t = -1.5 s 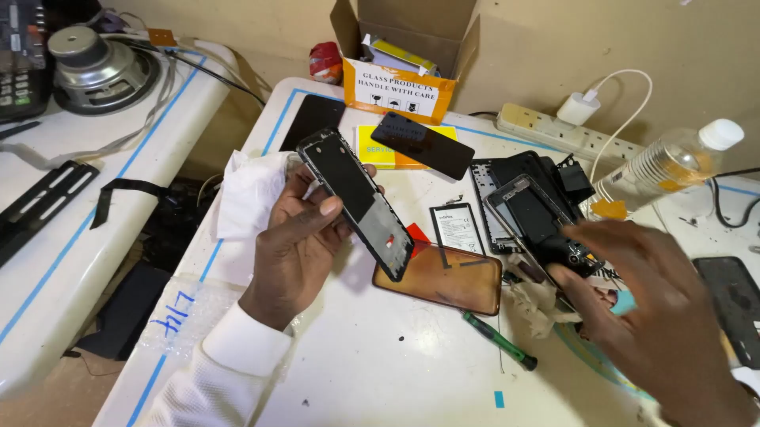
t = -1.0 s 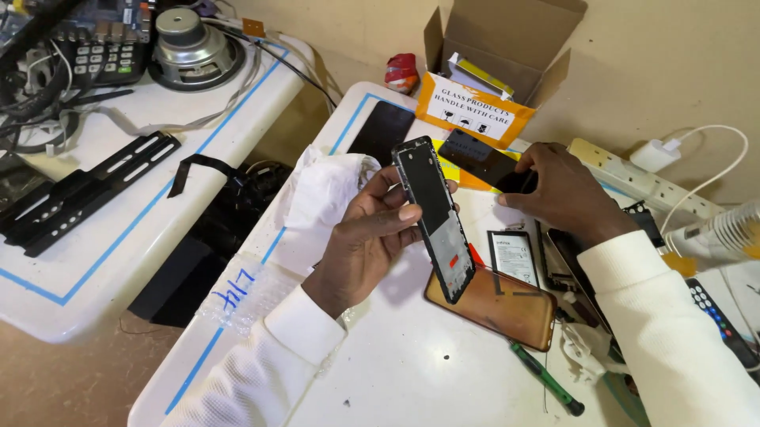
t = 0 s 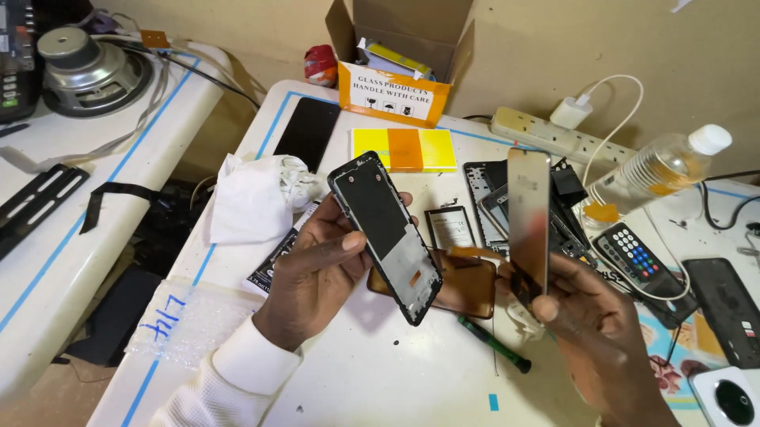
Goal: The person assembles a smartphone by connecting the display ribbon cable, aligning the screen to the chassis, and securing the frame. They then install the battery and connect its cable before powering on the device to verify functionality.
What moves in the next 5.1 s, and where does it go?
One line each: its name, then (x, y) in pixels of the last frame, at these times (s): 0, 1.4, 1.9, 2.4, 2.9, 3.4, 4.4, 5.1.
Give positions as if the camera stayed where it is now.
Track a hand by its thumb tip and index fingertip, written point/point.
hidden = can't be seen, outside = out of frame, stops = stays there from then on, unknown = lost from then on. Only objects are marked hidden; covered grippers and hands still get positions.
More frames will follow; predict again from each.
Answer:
black phone chassis with circuit board: (386, 237) (418, 254) (408, 248) (429, 267) (435, 271) (444, 273) (459, 286) (457, 285)
replacement phone screen with ribbon cable: (528, 225) (490, 248) (475, 289) (519, 260) (533, 271) (543, 275) (555, 299) (566, 305)
left hand: (360, 240)/(379, 185) (421, 289)/(403, 205) (417, 290)/(388, 191) (436, 308)/(409, 210) (439, 316)/(416, 221) (454, 321)/(422, 224) (464, 347)/(439, 238) (462, 346)/(438, 237)
right hand: (544, 302)/(532, 251) (505, 326)/(499, 271) (482, 334)/(484, 261) (492, 335)/(483, 278) (498, 343)/(494, 293) (492, 334)/(501, 255) (505, 328)/(489, 348) (503, 353)/(492, 325)

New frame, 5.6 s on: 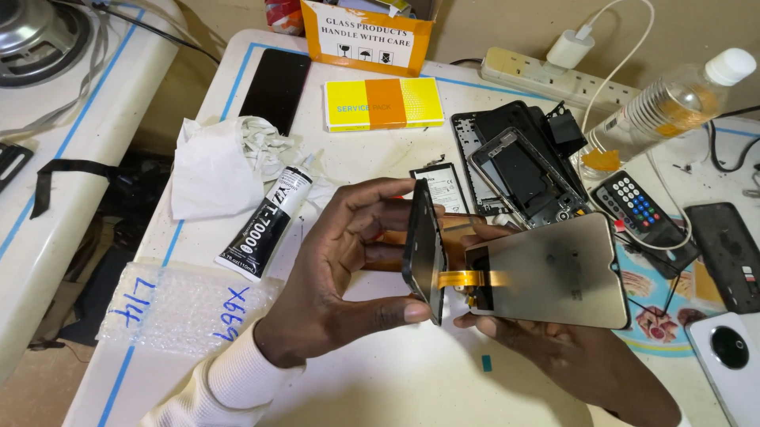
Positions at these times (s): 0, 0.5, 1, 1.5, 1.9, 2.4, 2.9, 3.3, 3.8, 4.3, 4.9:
black phone chassis with circuit board: (424, 251) (426, 249) (428, 250) (428, 250) (425, 248) (424, 251) (439, 256) (428, 260) (414, 259) (413, 261) (406, 261)
replacement phone screen with ribbon cable: (547, 273) (491, 266) (470, 261) (471, 262) (469, 261) (464, 258) (473, 252) (464, 250) (421, 260) stops
left hand: (426, 312)/(410, 188) (431, 313)/(408, 188) (429, 318)/(413, 192) (431, 320)/(412, 192) (427, 319)/(409, 192) (425, 324)/(414, 195) (437, 324)/(431, 209) (436, 341)/(430, 219) (430, 340)/(427, 222) (427, 341)/(425, 222) (426, 330)/(422, 214)
right hand: (481, 323)/(474, 245) (461, 324)/(455, 252) (452, 329)/(452, 249) (453, 336)/(457, 256) (454, 336)/(459, 251) (450, 334)/(454, 250) (439, 338)/(435, 271) (431, 339)/(425, 268) (435, 350)/(435, 258) (438, 349)/(438, 255) (445, 349)/(442, 256)

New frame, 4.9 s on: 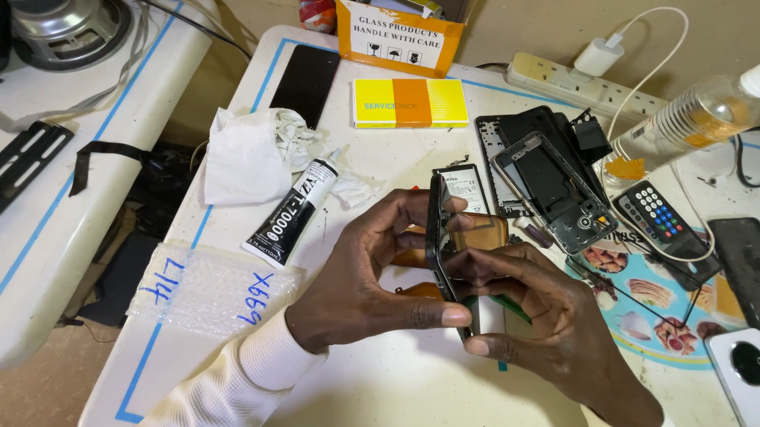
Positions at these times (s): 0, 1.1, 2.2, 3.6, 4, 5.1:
black phone chassis with circuit board: (437, 254) (440, 245) (414, 233) (411, 303) (410, 263) (421, 218)
replacement phone screen with ribbon cable: (449, 254) (446, 245) hidden hidden hidden (423, 239)
left hand: (462, 318)/(457, 208) (457, 263)/(435, 199) (428, 215)/(391, 211) (390, 398)/(497, 289) (413, 356)/(475, 232) (373, 203)/(421, 172)
right hand: (469, 343)/(469, 253) (480, 319)/(463, 250) (480, 289)/(451, 258) (523, 323)/(451, 303) (560, 282)/(455, 268) (503, 247)/(527, 234)

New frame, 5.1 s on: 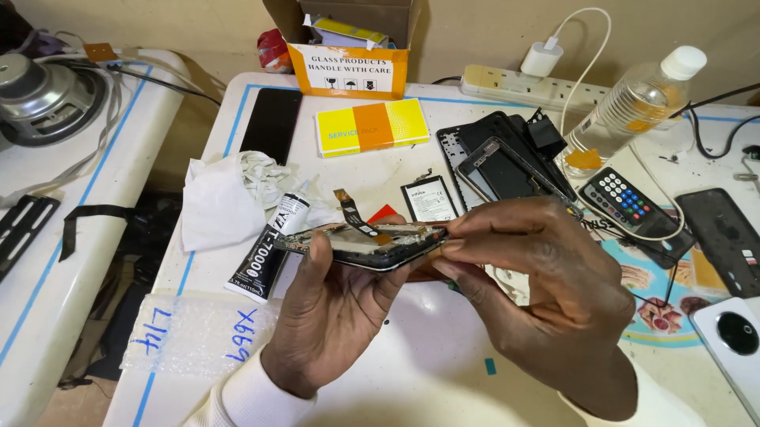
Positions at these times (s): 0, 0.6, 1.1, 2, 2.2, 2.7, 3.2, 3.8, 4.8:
black phone chassis with circuit board: (366, 243) (353, 236) (355, 237) (306, 223) (328, 227) (381, 224) (393, 228) (376, 229) (363, 227)
replacement phone screen with ribbon cable: (370, 262) (357, 244) (357, 243) (307, 230) (327, 234) (381, 222) (395, 225) (378, 226) (365, 225)
left hand: (321, 235)/(372, 196) (320, 222)/(376, 203) (328, 222)/(371, 197) (340, 213)/(348, 206) (388, 237)/(349, 216) (396, 244)/(375, 231) (361, 251)/(358, 204) (334, 224)/(393, 198) (331, 242)/(340, 202)
right hand: (439, 261)/(455, 246) (440, 242)/(426, 242) (431, 249)/(422, 247) (432, 247)/(436, 226) (419, 282)/(416, 244) (448, 278)/(444, 235) (463, 280)/(442, 243) (410, 297)/(428, 293) (415, 300)/(413, 310)

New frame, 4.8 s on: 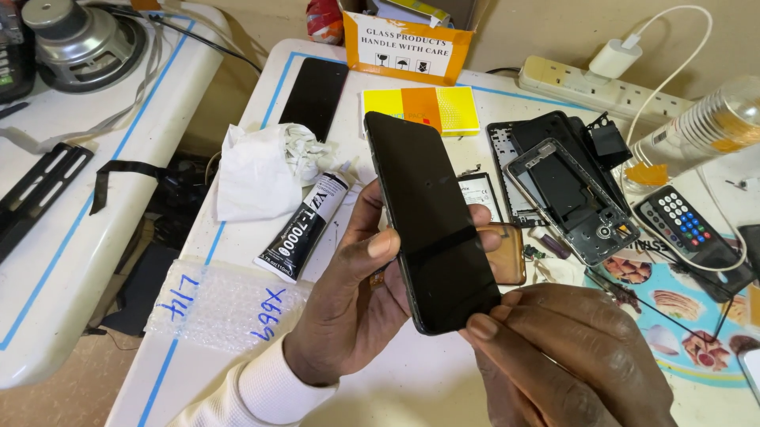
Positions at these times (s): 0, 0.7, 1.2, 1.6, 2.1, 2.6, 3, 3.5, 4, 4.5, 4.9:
black phone chassis with circuit board: (430, 224) (441, 229) (518, 266) (522, 258) (490, 259) (492, 281) (493, 287) (433, 224) (412, 217) (407, 229) (398, 239)
replacement phone screen with ribbon cable: (432, 222) (452, 229) (525, 267) (540, 271) (495, 262) (503, 288) (502, 290) (438, 223) (413, 215) (408, 226) (399, 237)
left hand: (395, 237)/(405, 193) (442, 302)/(432, 184) (501, 356)/(504, 235) (498, 340)/(499, 227) (470, 313)/(478, 247) (463, 331)/(488, 275) (470, 337)/(491, 277) (419, 248)/(439, 214) (358, 211)/(432, 192) (344, 234)/(427, 190) (331, 249)/(406, 184)
right hand: (476, 310)/(479, 323) (536, 275)/(588, 223) (541, 294)/(569, 184) (559, 286)/(546, 163) (548, 246)/(561, 190) (589, 209)/(589, 193) (588, 203)/(596, 194) (501, 281)/(544, 241) (433, 302)/(472, 310) (451, 345)/(490, 334) (494, 358)/(505, 339)

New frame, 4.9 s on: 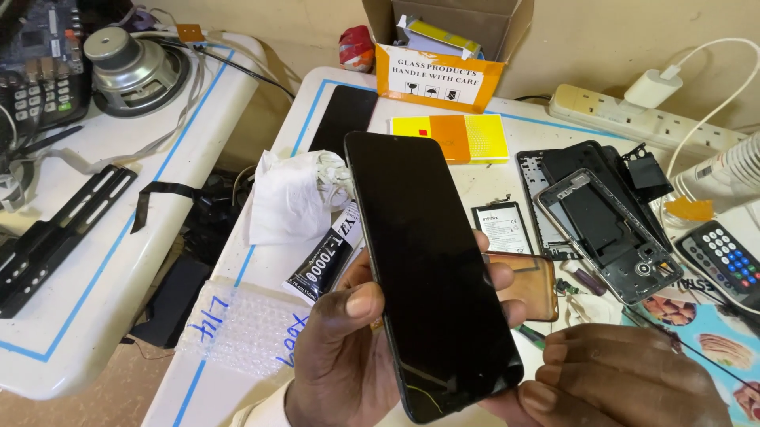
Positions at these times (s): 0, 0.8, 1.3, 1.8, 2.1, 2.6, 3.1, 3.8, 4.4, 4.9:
black phone chassis with circuit board: (432, 278) (403, 239) (407, 234) (409, 270) (407, 273) (398, 277) (394, 278) (411, 266) (416, 275) (411, 262)
replacement phone screen with ribbon cable: (433, 275) (403, 235) (407, 225) (410, 265) (408, 269) (400, 273) (395, 274) (412, 264) (417, 272) (415, 258)
left hand: (374, 297)/(446, 227) (371, 234)/(385, 248) (378, 234)/(386, 236) (395, 288)/(412, 220) (403, 307)/(409, 212) (407, 317)/(392, 219) (413, 318)/(390, 221) (361, 287)/(427, 191) (366, 295)/(438, 198) (417, 321)/(424, 191)
right hand: (529, 404)/(541, 385) (499, 292)/(536, 282) (498, 259)/(525, 242) (499, 316)/(535, 312) (522, 337)/(540, 306) (523, 328)/(545, 307) (518, 339)/(529, 306) (496, 347)/(609, 362) (516, 384)/(580, 417) (473, 381)/outside

